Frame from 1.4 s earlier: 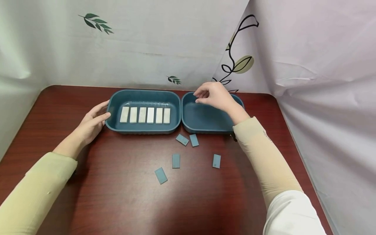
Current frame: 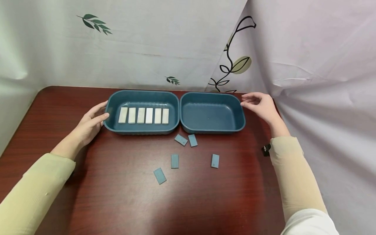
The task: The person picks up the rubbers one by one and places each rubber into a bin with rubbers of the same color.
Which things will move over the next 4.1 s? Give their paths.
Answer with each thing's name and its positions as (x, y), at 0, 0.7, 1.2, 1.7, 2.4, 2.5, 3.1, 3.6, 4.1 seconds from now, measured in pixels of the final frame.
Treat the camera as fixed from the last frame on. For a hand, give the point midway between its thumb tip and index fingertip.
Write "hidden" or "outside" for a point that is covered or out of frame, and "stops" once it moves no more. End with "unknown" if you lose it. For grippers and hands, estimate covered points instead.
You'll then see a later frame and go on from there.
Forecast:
left hand: (103, 107) (103, 108) (103, 107) (103, 108) (101, 106) (99, 105) (95, 110) (86, 119) (87, 134)
right hand: (241, 99) (242, 107) (241, 110) stops

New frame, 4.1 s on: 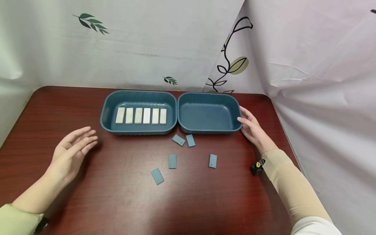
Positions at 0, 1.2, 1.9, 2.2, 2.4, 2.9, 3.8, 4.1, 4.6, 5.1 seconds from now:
blue rectangular rubber: (157, 176) (157, 176) (157, 176) (157, 176) (158, 175) (156, 175) (155, 174) (160, 169) (168, 150) (175, 127)
left hand: (83, 134) (145, 157) (153, 171) (154, 174) (154, 174) (152, 177) (150, 175) (154, 169) (163, 148) (171, 124)

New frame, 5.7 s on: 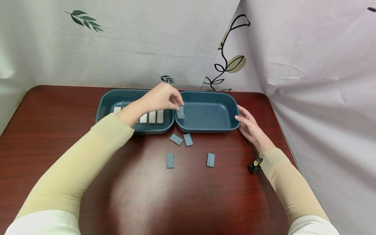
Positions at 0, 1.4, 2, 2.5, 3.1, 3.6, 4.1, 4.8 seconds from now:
left hand: (178, 108) (186, 107) (187, 107) (187, 107) (186, 107) (187, 105) (190, 102) (185, 111)

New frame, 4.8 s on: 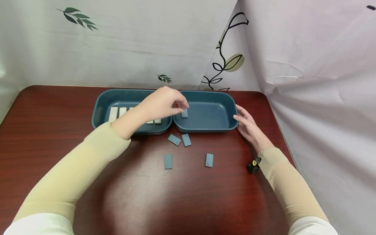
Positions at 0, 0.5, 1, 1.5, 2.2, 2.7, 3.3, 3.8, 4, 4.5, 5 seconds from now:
blue rectangular rubber: (168, 162) (168, 162) (168, 162) (168, 162) (168, 162) (169, 161) (168, 161) (168, 161) (168, 161) (171, 155) (175, 144)
left hand: (182, 111) (177, 128) (172, 141) (169, 151) (169, 158) (168, 161) (167, 161) (166, 160) (167, 159) (169, 153) (173, 140)

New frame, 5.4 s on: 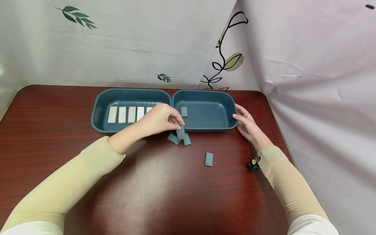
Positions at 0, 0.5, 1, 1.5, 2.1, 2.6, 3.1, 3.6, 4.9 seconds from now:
blue rectangular rubber: (180, 133) (187, 119) (190, 112) (191, 112) (191, 108) (193, 108) (191, 111) stops
left hand: (179, 128) (185, 113) (188, 106) (191, 106) (191, 102) (193, 101) (191, 105) stops

